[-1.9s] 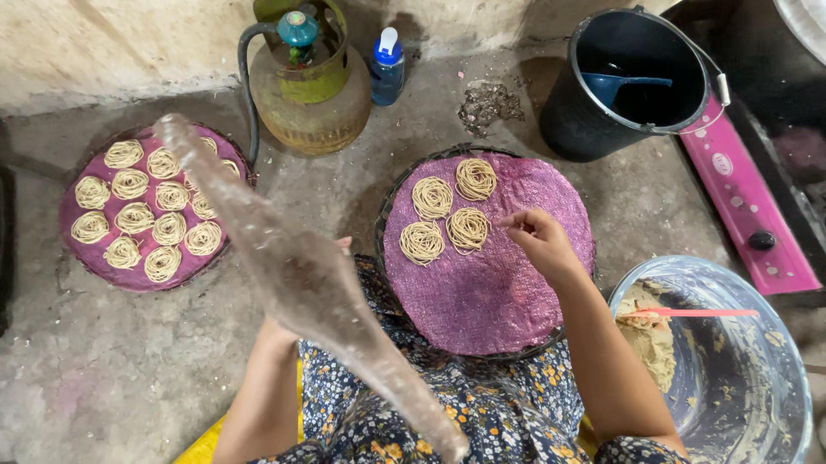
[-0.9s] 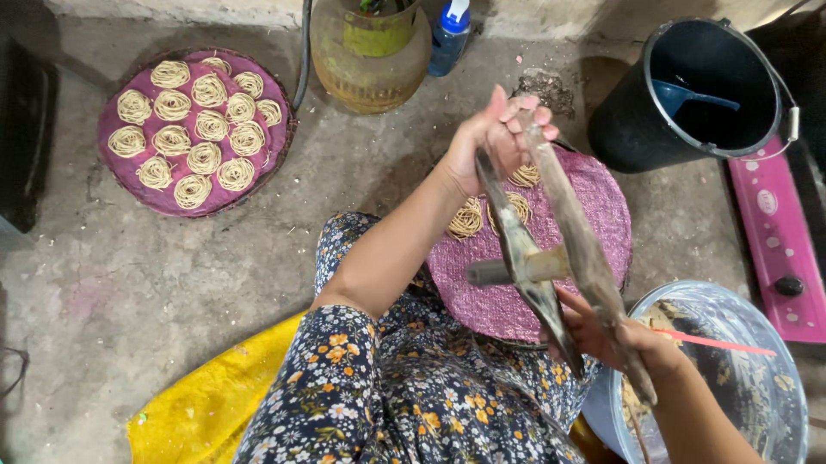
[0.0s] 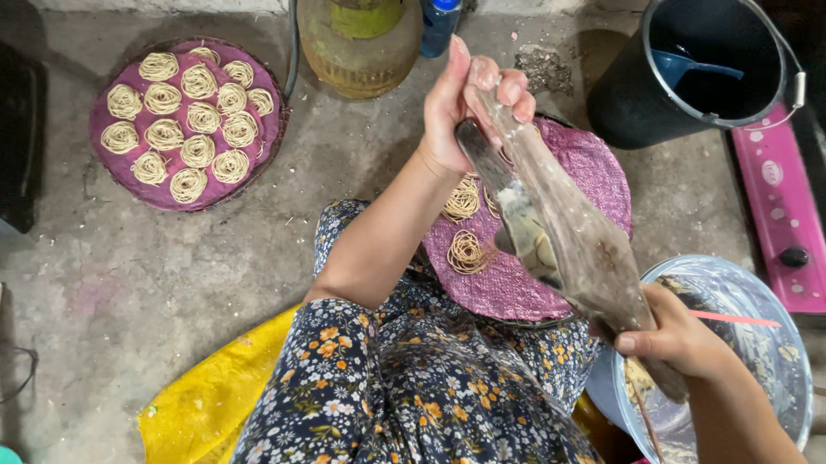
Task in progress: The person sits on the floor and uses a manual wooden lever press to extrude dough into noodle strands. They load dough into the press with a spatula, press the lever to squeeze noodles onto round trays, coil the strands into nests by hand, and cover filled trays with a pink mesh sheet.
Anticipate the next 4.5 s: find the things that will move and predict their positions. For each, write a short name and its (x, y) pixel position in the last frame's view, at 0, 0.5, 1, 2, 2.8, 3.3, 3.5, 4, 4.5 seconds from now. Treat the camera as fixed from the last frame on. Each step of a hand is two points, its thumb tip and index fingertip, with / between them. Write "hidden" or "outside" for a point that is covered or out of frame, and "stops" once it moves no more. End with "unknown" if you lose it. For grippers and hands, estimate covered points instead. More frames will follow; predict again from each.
wooden press handle with white plunger: (587, 251) (586, 272) (576, 264) (442, 217) (316, 249) (331, 246) (435, 218) (579, 242) (560, 242)
wooden press handle with metal barrel: (529, 235) (529, 257) (522, 240) (396, 213) (394, 283) (404, 286) (384, 216) (527, 253) (522, 241)
left hand: (448, 42)/(482, 90) (457, 77)/(510, 116) (500, 224)/(503, 238) (453, 218)/(443, 184) (380, 231)/(362, 197) (386, 233)/(366, 194) (433, 235)/(420, 187) (472, 52)/(557, 43) (472, 66)/(522, 59)
right hand: (626, 346)/(595, 304) (621, 376)/(600, 324) (601, 355)/(584, 299) (528, 280)/(500, 241) (502, 252)/(506, 248) (508, 259)/(502, 244) (525, 288)/(503, 255) (623, 314)/(553, 293) (597, 300)/(572, 314)

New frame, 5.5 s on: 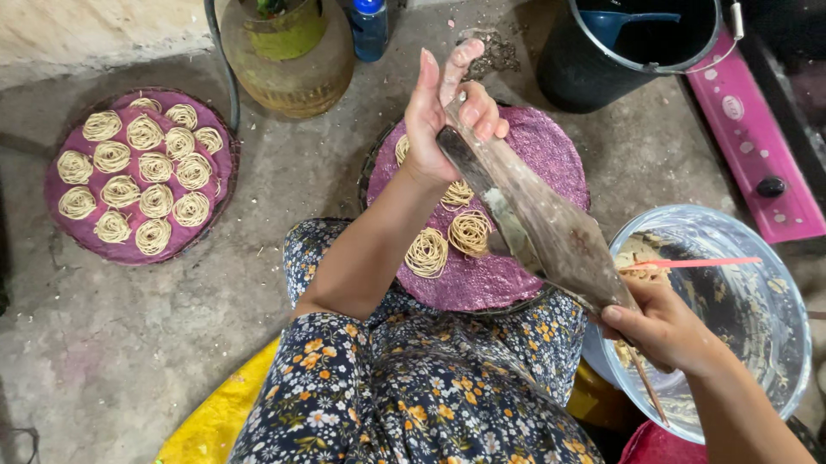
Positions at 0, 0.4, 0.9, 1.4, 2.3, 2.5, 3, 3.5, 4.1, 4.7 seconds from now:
wooden press handle with white plunger: (563, 238) (572, 230) (608, 207) (557, 243) (548, 275) (557, 266) (554, 283) (578, 260) (451, 199) (273, 226)
wooden press handle with metal barrel: (514, 229) (523, 215) (562, 197) (515, 243) (499, 257) (503, 246) (519, 240) (533, 236) (416, 200) (338, 259)
left hand: (421, 52)/(482, 37) (510, 188)/(516, 195) (490, 214)/(483, 206) (413, 55)/(499, 44) (443, 97)/(497, 85) (431, 76)/(490, 57) (462, 130)/(525, 144) (514, 237)/(507, 252) (482, 212)/(475, 176) (319, 186)/(330, 186)
right hand: (614, 314)/(601, 305) (611, 307)/(594, 286) (626, 284)/(607, 273) (618, 316)/(578, 323) (607, 343)/(595, 343) (604, 332)/(598, 308) (603, 357)/(599, 345) (622, 340)/(608, 326) (516, 272)/(499, 253) (493, 236)/(500, 228)

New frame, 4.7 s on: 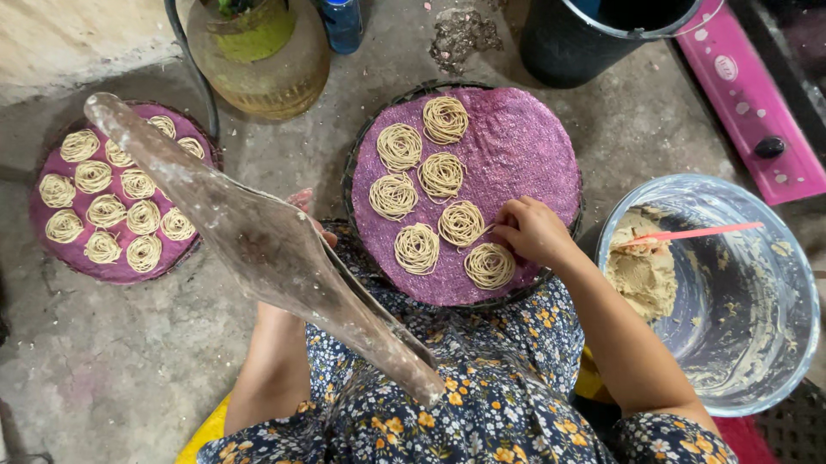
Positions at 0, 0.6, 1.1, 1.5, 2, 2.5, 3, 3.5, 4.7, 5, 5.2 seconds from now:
wooden press handle with white plunger: (271, 251) (275, 248) (271, 253) (277, 241) (595, 205) (769, 351) (693, 262) (603, 254) (570, 273) (589, 287) (597, 300)
wooden press handle with metal barrel: (342, 277) (350, 279) (328, 288) (327, 264) (554, 199) (542, 231) (551, 178) (500, 166) (593, 231) (646, 285) (661, 276)
round tray with purple mesh, partly filled with noodle nests: (465, 196) (465, 196) (465, 195) (449, 187) (419, 193) stops
wooden spatula: (684, 421) (684, 421) (684, 421) (684, 421) (684, 421) (684, 421) (704, 384) (712, 371) (821, 384) outside outside
left hand: (314, 204)/(326, 201) (324, 210)/(333, 209) (329, 225)/(334, 224) (347, 227)/(348, 225) (522, 215)/(517, 202) (536, 242)/(528, 223) (617, 229)/(634, 185) (545, 208)/(564, 178) (601, 238)/(602, 211) (645, 281)/(654, 255) (653, 272)/(654, 248)
right hand: (498, 231)/(504, 222) (488, 208)/(478, 202) (576, 206)/(571, 202) (507, 282)/(496, 284) (588, 171)/(617, 106) (806, 284)/outside (685, 338)/(700, 311) (690, 366)/(677, 346) (801, 397)/(762, 372) outside outside

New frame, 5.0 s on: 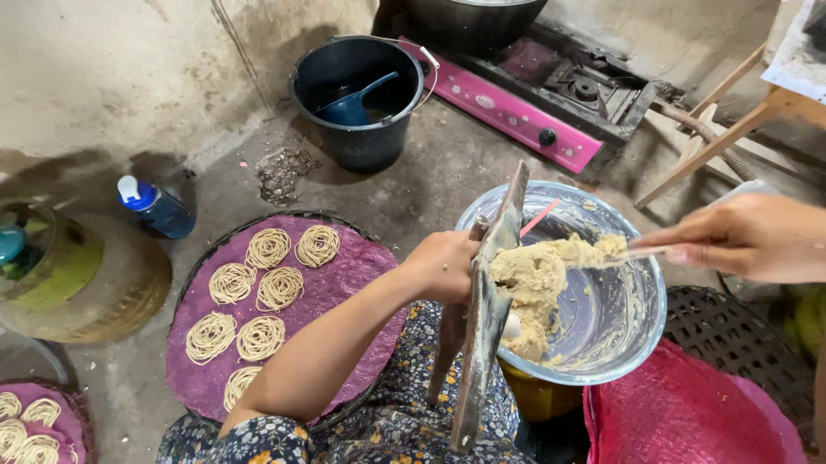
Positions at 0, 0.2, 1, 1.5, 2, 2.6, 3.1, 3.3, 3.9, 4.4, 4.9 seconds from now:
wooden press handle with white plunger: (454, 316) (473, 320) (489, 317) (485, 304) (479, 313) (483, 316) (467, 312) (458, 316) (483, 296) (464, 301) (476, 295)
wooden press handle with metal barrel: (490, 290) (502, 275) (519, 262) (479, 246) (507, 261) (462, 238) (487, 259) (465, 256) (456, 238) (454, 236) (445, 237)
wooden spatula: (658, 247) (681, 216) (644, 230) (663, 240) (642, 231) (640, 223) (613, 230) (634, 230) (558, 273) (552, 282) (550, 272)
left hand: (485, 289)/(484, 264) (492, 276)/(487, 257) (503, 269)/(496, 248) (479, 238)/(472, 228) (497, 267)/(487, 245) (469, 235)/(468, 230) (482, 255)/(473, 240) (464, 250)/(456, 242) (462, 230)/(459, 216) (456, 228)/(450, 219) (448, 230)/(444, 222)
right hand: (659, 265)/(630, 250) (606, 245)/(587, 228) (596, 250)/(582, 236) (639, 260)/(646, 236) (572, 256)/(582, 240) (614, 238)/(616, 217) (545, 249)/(541, 232) (590, 247)/(578, 228) (571, 283)/(569, 269) (550, 281)/(554, 266) (546, 275)/(549, 262)

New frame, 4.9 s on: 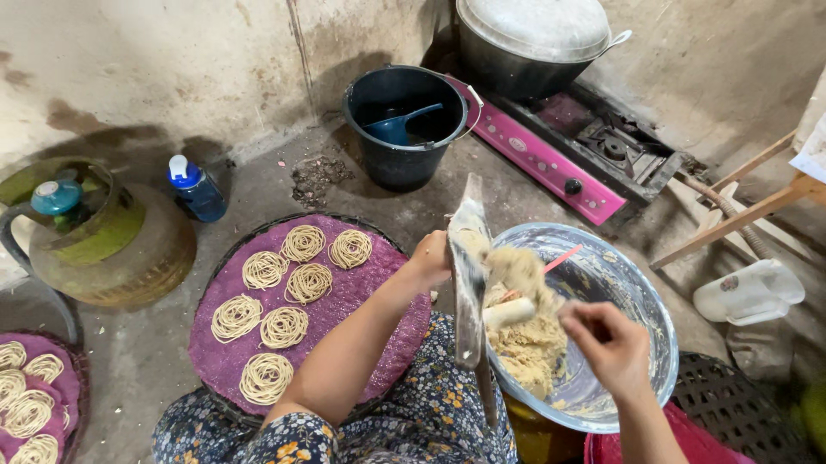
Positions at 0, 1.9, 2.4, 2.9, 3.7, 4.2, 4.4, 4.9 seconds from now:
wooden press handle with white plunger: (488, 325) hidden hidden (193, 417) (376, 313) (314, 341) (286, 358) outside
wooden press handle with metal barrel: (467, 264) hidden hidden outside (269, 347) (294, 350) (279, 372) outside
wooden spatula: (568, 312) (477, 283) (487, 290) (574, 368) (547, 374) (514, 382) stops
right hand: (563, 315)/(567, 304) (455, 285)/(457, 288) (471, 295)/(473, 297) (530, 355)/(537, 348) (387, 342)/(361, 256) (329, 416)/(314, 346) (303, 442)/(291, 372) (424, 272)/(436, 244)

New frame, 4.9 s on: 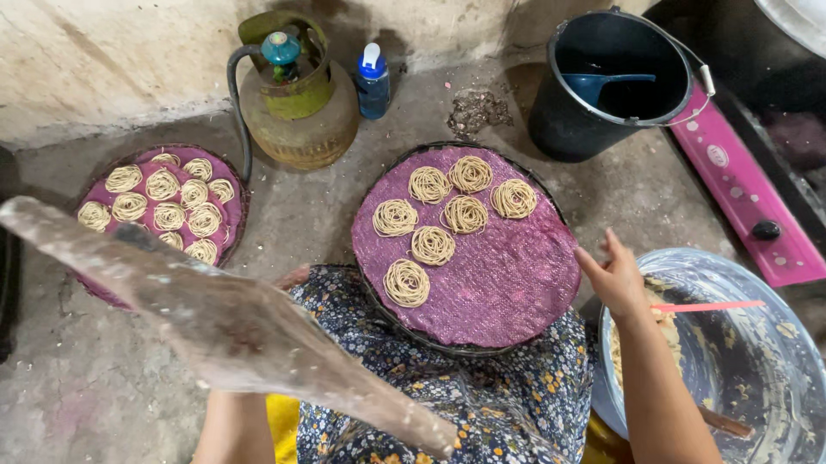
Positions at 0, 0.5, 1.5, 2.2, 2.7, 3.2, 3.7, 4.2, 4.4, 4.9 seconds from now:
wooden press handle with white plunger: (226, 329) (274, 312) (534, 268) (508, 285) (501, 298) (541, 306) (551, 277) (486, 255) (402, 263) (273, 273)
wooden press handle with metal barrel: (161, 264) (221, 245) (479, 285) (455, 285) (444, 287) (484, 287) (499, 254) (436, 238) (352, 238) (340, 299)
left hand: (327, 334)/(306, 271) (342, 324)/(320, 250) (412, 144)/(445, 128) (332, 130)/(376, 154) (311, 140)/(350, 172) (476, 234)/(502, 239) (458, 281)/(457, 287) (451, 293)/(445, 236) (411, 263)/(401, 251) (338, 253)/(326, 221)
right hand: (574, 252)/(595, 230) (555, 318)/(550, 314) (601, 332)/(530, 313) (591, 372)/(556, 337) (582, 387)/(558, 345) (594, 408)/(573, 359) (584, 375)/(572, 338) (529, 361)/(514, 325) (480, 335)/(466, 291) (474, 308)/(480, 302)

